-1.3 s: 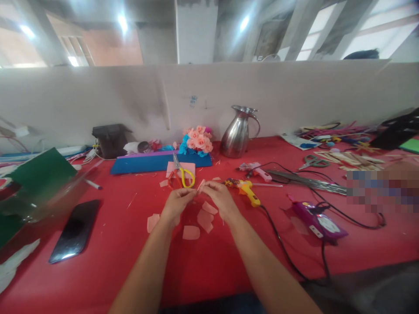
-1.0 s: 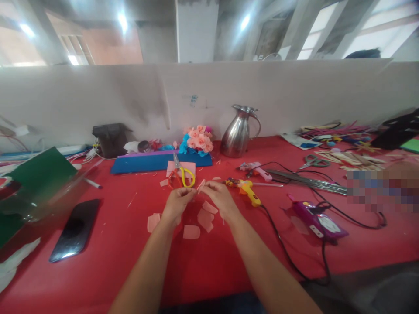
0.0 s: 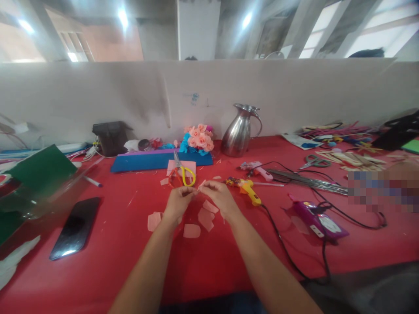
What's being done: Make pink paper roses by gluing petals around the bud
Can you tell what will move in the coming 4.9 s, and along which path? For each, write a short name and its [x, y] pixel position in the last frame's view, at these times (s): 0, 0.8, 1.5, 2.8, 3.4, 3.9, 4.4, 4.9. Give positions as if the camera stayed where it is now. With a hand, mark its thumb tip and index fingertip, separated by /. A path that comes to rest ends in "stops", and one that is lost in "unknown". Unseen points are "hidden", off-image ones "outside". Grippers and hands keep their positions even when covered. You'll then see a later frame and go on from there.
pink paper petal: [202, 184] [196, 185] [194, 183] stops
right hand: [201, 188]/[200, 190] [202, 188]/[199, 187] [194, 195]/[191, 197] stops

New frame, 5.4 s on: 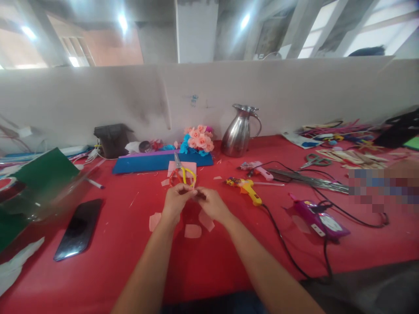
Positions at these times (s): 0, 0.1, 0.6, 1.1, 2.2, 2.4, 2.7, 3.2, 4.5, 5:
pink paper bud on thin stem: [194, 188] [193, 188] [194, 189] [193, 188] [192, 185] [194, 187] [195, 188] [194, 188] [197, 190] [205, 195]
pink paper petal: [193, 185] [192, 185] [194, 185] [193, 184] [194, 182] [196, 184] [197, 185] [197, 185] [200, 187] [207, 192]
left hand: [197, 191]/[193, 191] [197, 192]/[193, 191] [197, 193]/[192, 192] [197, 190]/[196, 190] [193, 189]/[192, 195] [195, 190]/[192, 196] [196, 190]/[194, 196] [195, 191]/[193, 197] [199, 196]/[196, 201] [209, 206]/[209, 208]
right hand: [193, 197]/[189, 196] [194, 197]/[190, 198] [195, 197]/[190, 198] [194, 195]/[189, 194] [216, 201]/[218, 203] [216, 199]/[218, 203] [209, 206]/[211, 207] [209, 211]/[209, 212] [216, 216]/[213, 217] [213, 208]/[213, 213]

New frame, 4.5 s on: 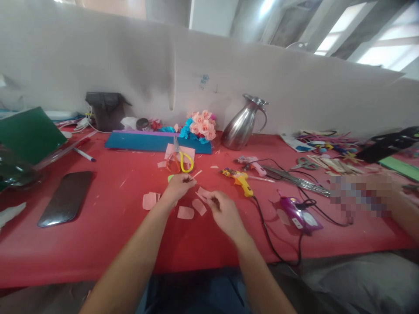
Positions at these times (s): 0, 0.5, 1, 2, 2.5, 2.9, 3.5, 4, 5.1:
pink paper bud on thin stem: [196, 175] [203, 180] [187, 172] [185, 169] [189, 171] [194, 179] stops
pink paper petal: [198, 173] [206, 178] [189, 169] [186, 166] [191, 168] [197, 176] stops
pink paper petal: [199, 207] [199, 207] [199, 207] [199, 207] [199, 207] [200, 200] stops
left hand: [197, 181]/[193, 185] [207, 191]/[205, 193] [195, 179]/[195, 180] [190, 172]/[189, 177] [195, 177]/[195, 179] [200, 188]/[198, 191] [195, 193]/[196, 191] [193, 193]/[194, 190] [191, 194]/[193, 188]
right hand: [211, 201]/[208, 202] [209, 194]/[208, 198] [209, 196]/[211, 202] [205, 213]/[196, 210] [211, 212]/[205, 211] [210, 206]/[205, 206] stops

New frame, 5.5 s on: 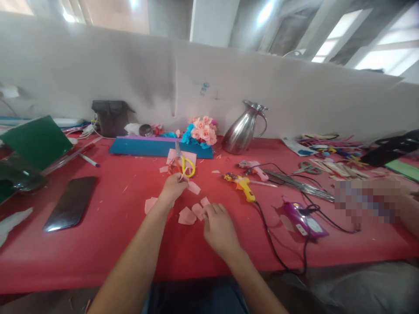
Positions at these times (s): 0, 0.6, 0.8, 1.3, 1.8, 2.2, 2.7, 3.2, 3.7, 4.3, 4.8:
yellow hot glue gun: [243, 185] [243, 185] [243, 185] [241, 182] [239, 179] [236, 173] [231, 176] [219, 184] [217, 184] [218, 183] [221, 182]
left hand: [188, 185]/[188, 182] [200, 180]/[198, 178] [200, 183]/[197, 183] [192, 184]/[190, 183] [189, 186]/[188, 184] [190, 186]/[189, 185] [189, 188]/[188, 186] stops
right hand: [211, 217]/[204, 218] [202, 187]/[204, 191] [215, 187]/[213, 189] [241, 190]/[244, 183] [237, 180]/[236, 180] [231, 176]/[229, 173] [227, 178]/[223, 182] [216, 188]/[218, 192] [215, 188]/[218, 192] [215, 187]/[218, 189] [218, 185]/[220, 189]

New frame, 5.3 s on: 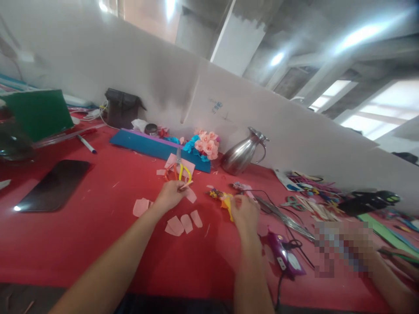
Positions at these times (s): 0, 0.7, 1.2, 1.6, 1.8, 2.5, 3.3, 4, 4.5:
pink paper bud on thin stem: [187, 185] [190, 191] [196, 182] [196, 186] stops
pink paper petal: [189, 183] [194, 191] [199, 179] [198, 184] stops
pink paper petal: [191, 195] [193, 202] [206, 183] [204, 184] [201, 184] stops
left hand: [187, 192]/[187, 192] [187, 195]/[189, 192] [194, 186]/[194, 192] [196, 189]/[192, 194] stops
right hand: [227, 195]/[229, 197] [196, 193]/[193, 199] [210, 180]/[207, 182] [209, 181]/[205, 182] [206, 181]/[203, 182] [206, 182]/[202, 182] [204, 182]/[200, 184] [202, 182]/[201, 182] [199, 184]/[201, 180]

